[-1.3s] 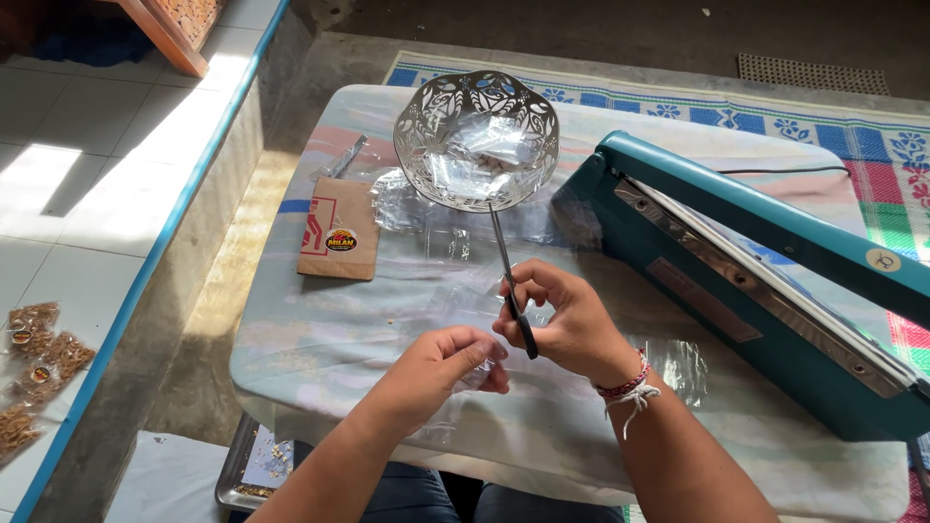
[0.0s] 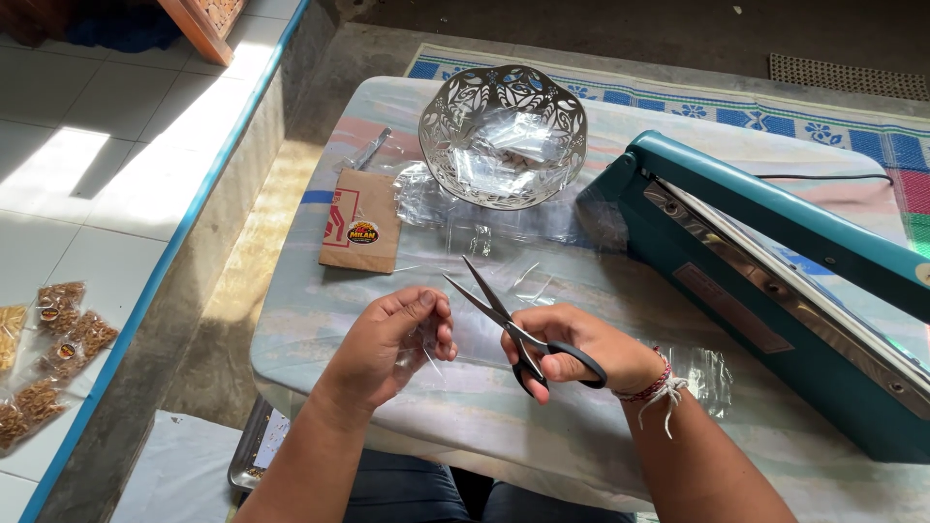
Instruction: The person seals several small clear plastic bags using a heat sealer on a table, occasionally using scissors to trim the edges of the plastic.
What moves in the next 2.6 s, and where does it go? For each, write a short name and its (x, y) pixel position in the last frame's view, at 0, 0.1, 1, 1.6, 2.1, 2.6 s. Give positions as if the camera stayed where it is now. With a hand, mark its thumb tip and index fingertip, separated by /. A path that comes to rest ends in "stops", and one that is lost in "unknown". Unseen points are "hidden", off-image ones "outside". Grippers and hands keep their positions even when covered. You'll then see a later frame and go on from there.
black-handled scissors: (510, 327) (512, 326) (537, 334) (551, 325) (556, 326) (603, 288)
small clear plastic bag: (418, 346) (417, 346) (453, 357) (485, 348) (503, 339) (504, 371)
left hand: (434, 290)/(448, 309) (433, 286)/(445, 307) (473, 323)/(484, 357) (506, 324)/(510, 356) (533, 337)/(527, 368) (540, 349)/(532, 378)
right hand: (537, 370)/(508, 364) (542, 370)/(512, 364) (615, 363)/(541, 376) (624, 359)/(557, 364) (639, 359)/(563, 364) (666, 331)/(594, 329)

